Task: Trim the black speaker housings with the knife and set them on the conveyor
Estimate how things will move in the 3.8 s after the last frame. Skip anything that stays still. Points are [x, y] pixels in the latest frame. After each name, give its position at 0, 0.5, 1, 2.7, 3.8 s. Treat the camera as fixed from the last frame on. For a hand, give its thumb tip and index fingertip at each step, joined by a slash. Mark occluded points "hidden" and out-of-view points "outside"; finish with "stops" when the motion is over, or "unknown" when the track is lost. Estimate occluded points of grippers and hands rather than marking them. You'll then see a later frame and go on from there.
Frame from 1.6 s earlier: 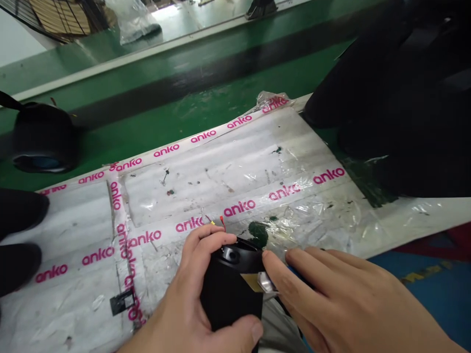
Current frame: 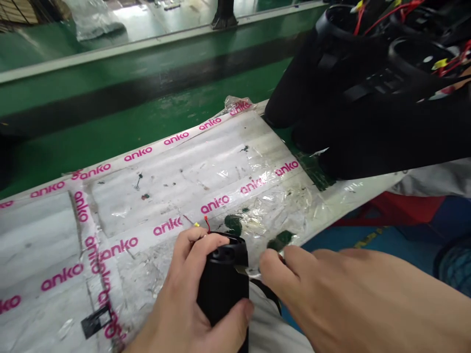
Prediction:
black speaker housing: [224, 296] [217, 299] [215, 295] [217, 285] [217, 308]
blue utility knife: [258, 275] [277, 270] [251, 262] [248, 256] [306, 279]
left hand: [228, 291]/[227, 243] [224, 280]/[214, 239] [222, 289]/[215, 239] [223, 291]/[221, 238] [230, 287]/[216, 242]
right hand: [302, 289]/[279, 292] [293, 271]/[263, 252] [267, 256]/[242, 244] [283, 273]/[254, 265] [262, 291]/[260, 265]

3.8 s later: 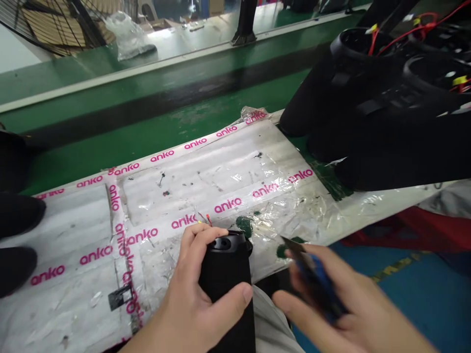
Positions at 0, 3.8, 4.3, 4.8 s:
black speaker housing: [228, 292] [223, 282] [212, 291] [222, 302]
blue utility knife: [315, 279] [261, 265] [262, 277] [264, 290]
left hand: [240, 278]/[230, 235] [227, 294]/[221, 235] [210, 293]/[194, 231] [246, 308]/[222, 240]
right hand: [270, 286]/[269, 263] [283, 270]/[267, 276] unknown

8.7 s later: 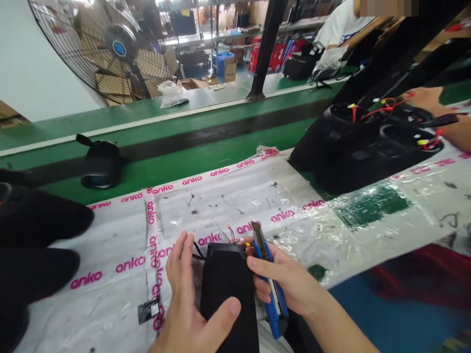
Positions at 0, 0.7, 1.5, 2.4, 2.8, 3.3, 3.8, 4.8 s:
black speaker housing: [228, 302] [257, 312] [241, 299] [241, 299] [243, 303] [237, 302] stops
blue utility knife: [269, 281] [312, 287] [288, 282] [291, 299] [290, 290] [280, 290] [280, 291] [265, 294]
left hand: [223, 287]/[184, 239] [277, 324]/[253, 246] [239, 318]/[263, 257] [241, 318]/[261, 259] [245, 310]/[262, 266] [242, 307]/[250, 261] [241, 305]/[251, 263] [243, 299]/[247, 259]
right hand: [241, 253]/[238, 252] [296, 283]/[287, 265] [294, 284]/[267, 274] [275, 302]/[260, 278] [313, 324]/[276, 293] [289, 294]/[260, 277] [293, 303]/[260, 280] [282, 288]/[256, 271]

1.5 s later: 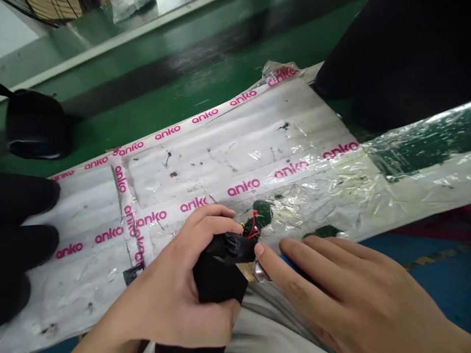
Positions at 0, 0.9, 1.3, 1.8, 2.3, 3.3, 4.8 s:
black speaker housing: [217, 286] [219, 283] [221, 288] [214, 286] [212, 281] [211, 285] [209, 293]
blue utility knife: [286, 265] [288, 272] [288, 263] [273, 267] [273, 266] [253, 273] [308, 298]
left hand: [218, 297]/[251, 237] [221, 296]/[249, 237] [227, 288]/[251, 244] [223, 285]/[234, 239] [222, 282]/[234, 242] [224, 278]/[229, 237] [228, 275]/[224, 229]
right hand: [296, 270]/[257, 252] [267, 273]/[250, 249] [312, 299]/[269, 269] [285, 271]/[248, 253] [289, 278]/[248, 255] [276, 265]/[243, 246] [280, 292]/[269, 258]

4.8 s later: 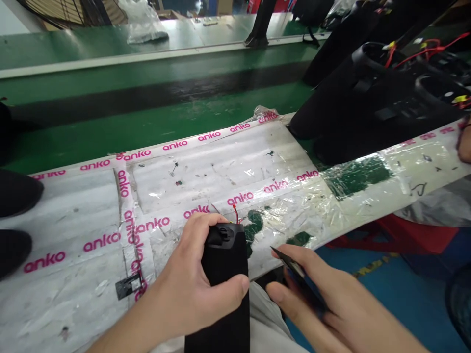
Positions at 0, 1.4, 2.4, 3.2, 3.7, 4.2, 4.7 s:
black speaker housing: [223, 286] [230, 279] [226, 268] [231, 276] [227, 275] stops
blue utility knife: [300, 279] hidden hidden [264, 260] [262, 263] stops
left hand: [236, 271]/[235, 229] [228, 277]/[217, 237] [243, 280]/[217, 234] [231, 280]/[235, 225] [222, 289]/[232, 227] [219, 292]/[231, 229] [221, 288]/[234, 230]

